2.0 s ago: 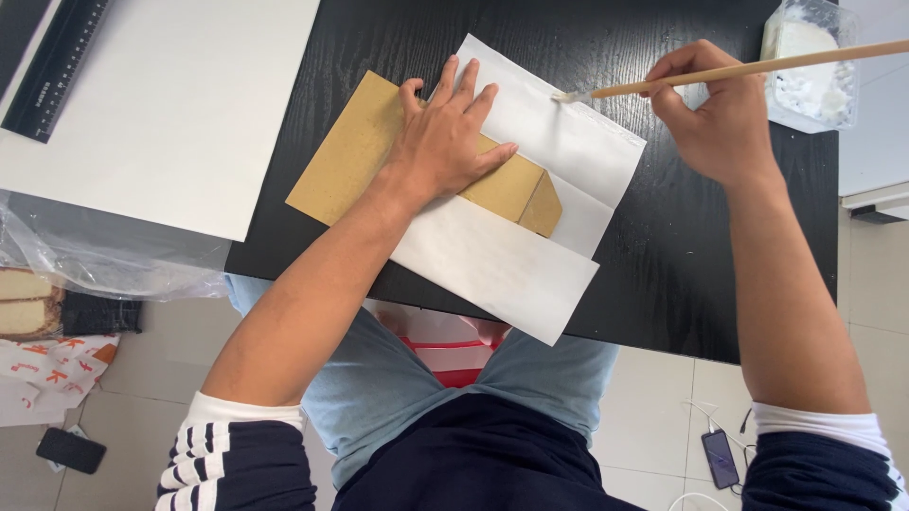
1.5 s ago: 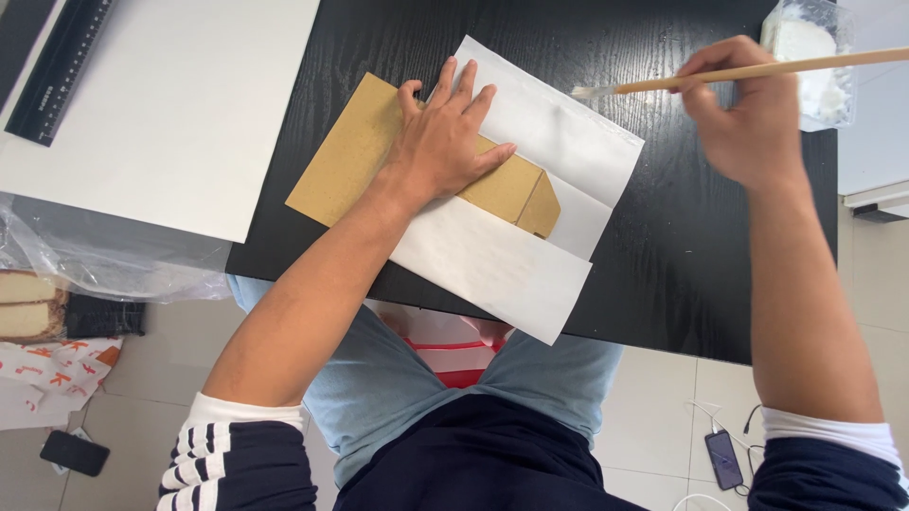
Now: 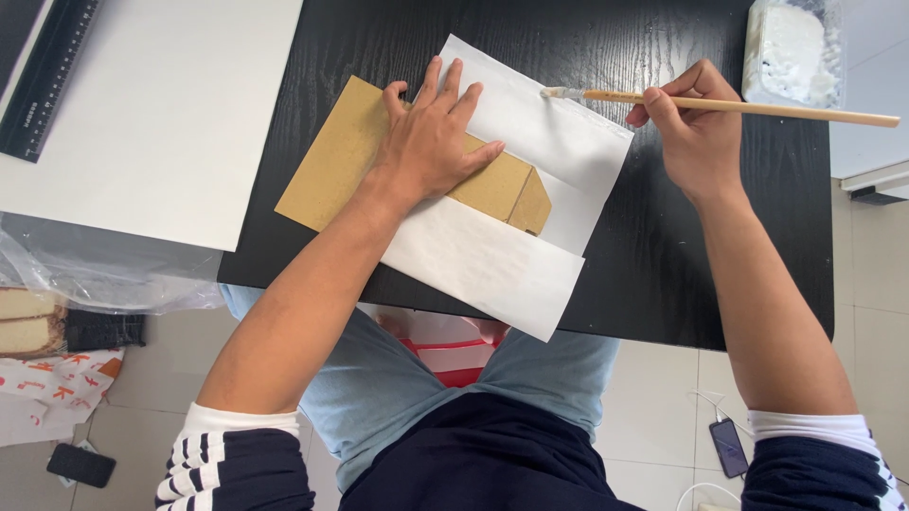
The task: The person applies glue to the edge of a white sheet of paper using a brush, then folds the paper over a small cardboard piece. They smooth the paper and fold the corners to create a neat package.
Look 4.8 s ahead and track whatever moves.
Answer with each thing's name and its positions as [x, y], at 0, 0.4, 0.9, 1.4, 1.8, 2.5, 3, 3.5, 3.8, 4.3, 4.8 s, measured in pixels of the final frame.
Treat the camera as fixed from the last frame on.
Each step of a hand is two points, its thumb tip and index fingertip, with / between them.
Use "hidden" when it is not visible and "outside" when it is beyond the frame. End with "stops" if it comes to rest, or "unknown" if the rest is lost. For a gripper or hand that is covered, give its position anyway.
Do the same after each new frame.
wooden glue brush: [720, 105] [760, 118] [717, 73] [757, 109] [757, 78] [693, 50] [704, 56] [714, 51] [738, 77] [759, 99] [769, 112]
right hand: [647, 86]/[667, 103] [693, 107]/[715, 123] [631, 61]/[653, 78] [684, 96]/[704, 117] [695, 69]/[714, 81] [606, 55]/[624, 64] [615, 54]/[637, 70] [618, 55]/[636, 69] [685, 80]/[698, 94] [706, 95]/[723, 112] [728, 105]/[744, 123]

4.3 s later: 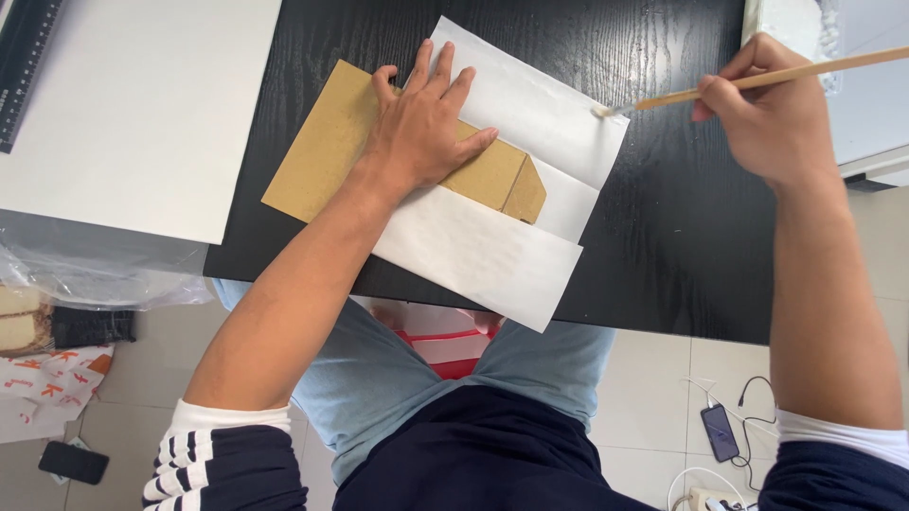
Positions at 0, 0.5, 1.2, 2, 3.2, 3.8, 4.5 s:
wooden glue brush: [760, 81] [770, 94] [783, 87] [784, 81] [729, 68] [615, 49] [637, 54]
right hand: [705, 78]/[723, 95] [727, 87]/[744, 106] [751, 77]/[772, 99] [754, 68]/[771, 85] [648, 57]/[652, 57] [551, 35]/[564, 44] [570, 41]/[582, 55]

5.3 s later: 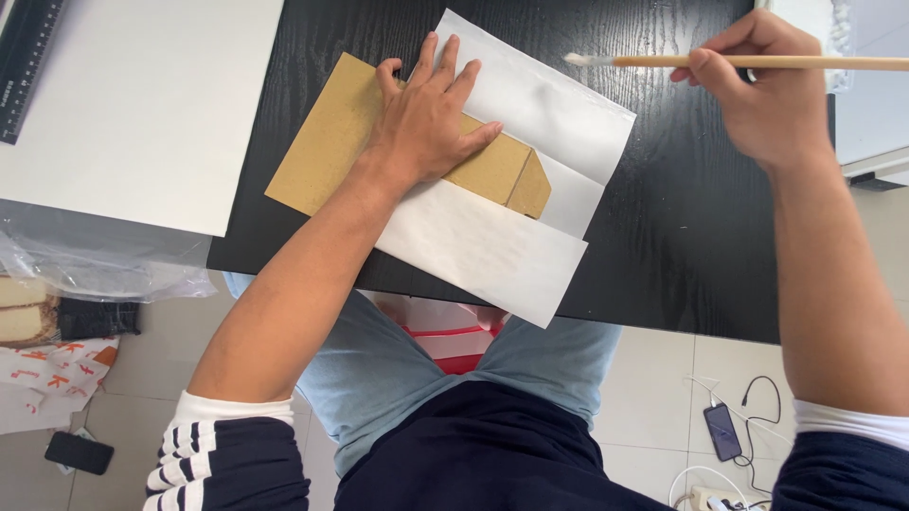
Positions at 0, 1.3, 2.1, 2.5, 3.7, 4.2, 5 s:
wooden glue brush: [746, 61] [762, 77] [770, 81] [785, 70] [841, 26] [818, 66] [793, 89]
left hand: [500, 123]/[473, 65] [499, 124]/[472, 66] [499, 124]/[472, 66] [499, 124]/[472, 67] [500, 124]/[475, 68] [501, 108]/[485, 98] [438, 221]/[420, 196]
right hand: [689, 47]/[701, 60] [699, 78]/[713, 91] [715, 84]/[723, 94] [753, 61]/[766, 68] [866, 21]/[858, 33] [809, 65]/[812, 54] [754, 192]/[846, 83]

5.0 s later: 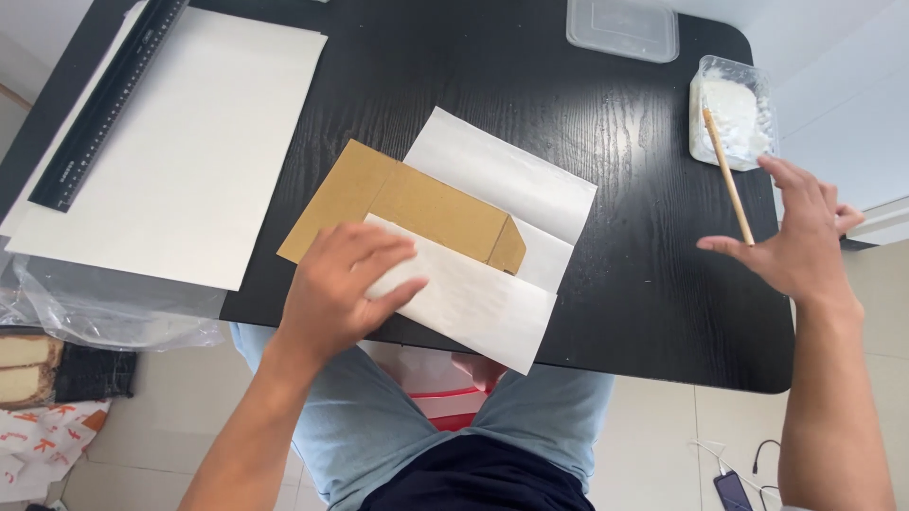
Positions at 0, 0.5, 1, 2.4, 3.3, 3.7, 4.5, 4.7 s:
folded white paper sheet: [483, 270] [483, 270] [483, 270] [479, 272] [472, 270] [472, 249] [458, 230] [458, 229]
left hand: [425, 275]/[410, 254] [402, 333]/[389, 321] [426, 331]/[412, 306] [427, 334]/[417, 304] [432, 325]/[424, 298] [448, 304]/[447, 276] [460, 287]/[461, 260] [460, 286]/[462, 259]
right hand: [701, 251]/[758, 164] [626, 249]/[626, 238] [604, 261]/[599, 247] [533, 149]/[535, 154] [518, 128]/[517, 137] [501, 156]/[503, 162] [485, 220]/[491, 221] [486, 222]/[492, 228]

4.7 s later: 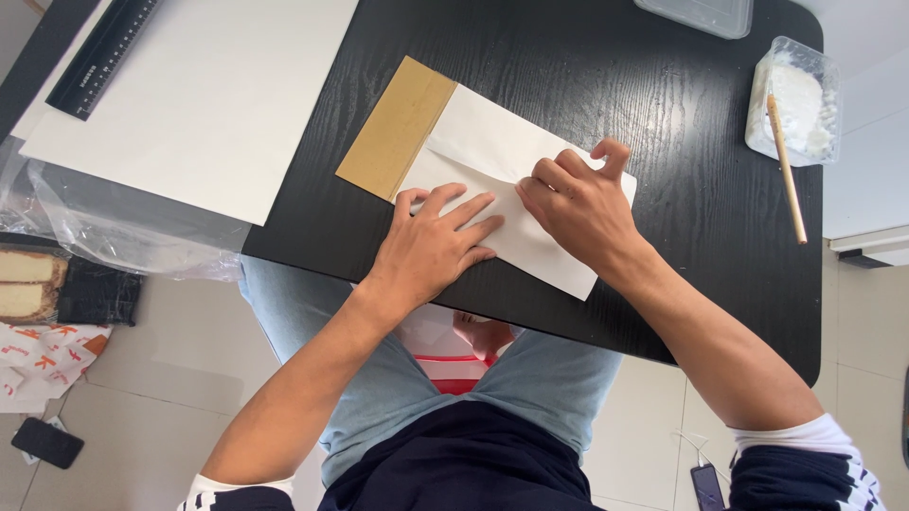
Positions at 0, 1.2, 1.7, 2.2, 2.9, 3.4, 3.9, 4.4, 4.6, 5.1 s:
folded white paper sheet: [508, 187] [508, 187] [508, 187] [512, 183] [516, 186] [501, 204] [476, 205] stops
brown cardboard piece: [396, 129] [396, 129] [396, 129] [396, 129] [396, 122] [445, 84] [467, 79] [469, 81] stops
left hand: [496, 249]/[499, 221] [498, 252]/[504, 219] [499, 252]/[504, 217] [509, 252]/[511, 191] [485, 212]/[437, 148] [445, 142]/[425, 84] [448, 98]/[457, 69] [451, 105]/[448, 73] [450, 107]/[450, 76] [455, 110]/[451, 81]
right hand: [529, 186]/[536, 192] [523, 188]/[533, 200] [524, 190]/[532, 204] [511, 219]/[519, 190] [537, 273]/[590, 221] [612, 214]/[604, 195] [480, 153]/[465, 114] [469, 240]/[442, 169] [487, 206]/[462, 149] [468, 286]/[426, 227]

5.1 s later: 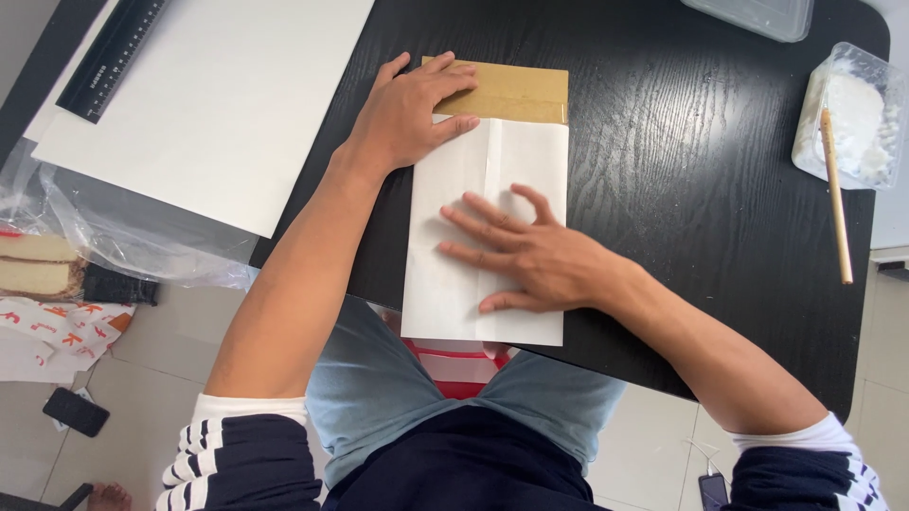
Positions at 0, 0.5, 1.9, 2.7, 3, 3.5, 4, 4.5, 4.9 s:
folded white paper sheet: [487, 227] [500, 212] [509, 196] [509, 197] [515, 196] stops
brown cardboard piece: [496, 91] [488, 78] [485, 68] [461, 75] [451, 78] [451, 73] [446, 77] stops
left hand: [475, 119]/[472, 86] [470, 108]/[461, 78] [453, 179]/[454, 139] [452, 185]/[446, 144] [465, 199]/[448, 160] [494, 175]/[491, 129] [485, 183]/[483, 137] [485, 185]/[481, 140] [488, 193]/[484, 145]
right hand: [478, 312]/[438, 247] [540, 167]/[526, 123] [537, 262]/[568, 195] [606, 305]/[614, 281] [592, 287]/[587, 265] [607, 276]/[588, 264] [597, 266]/[597, 262] [607, 271]/[603, 258] [609, 261]/[604, 262]

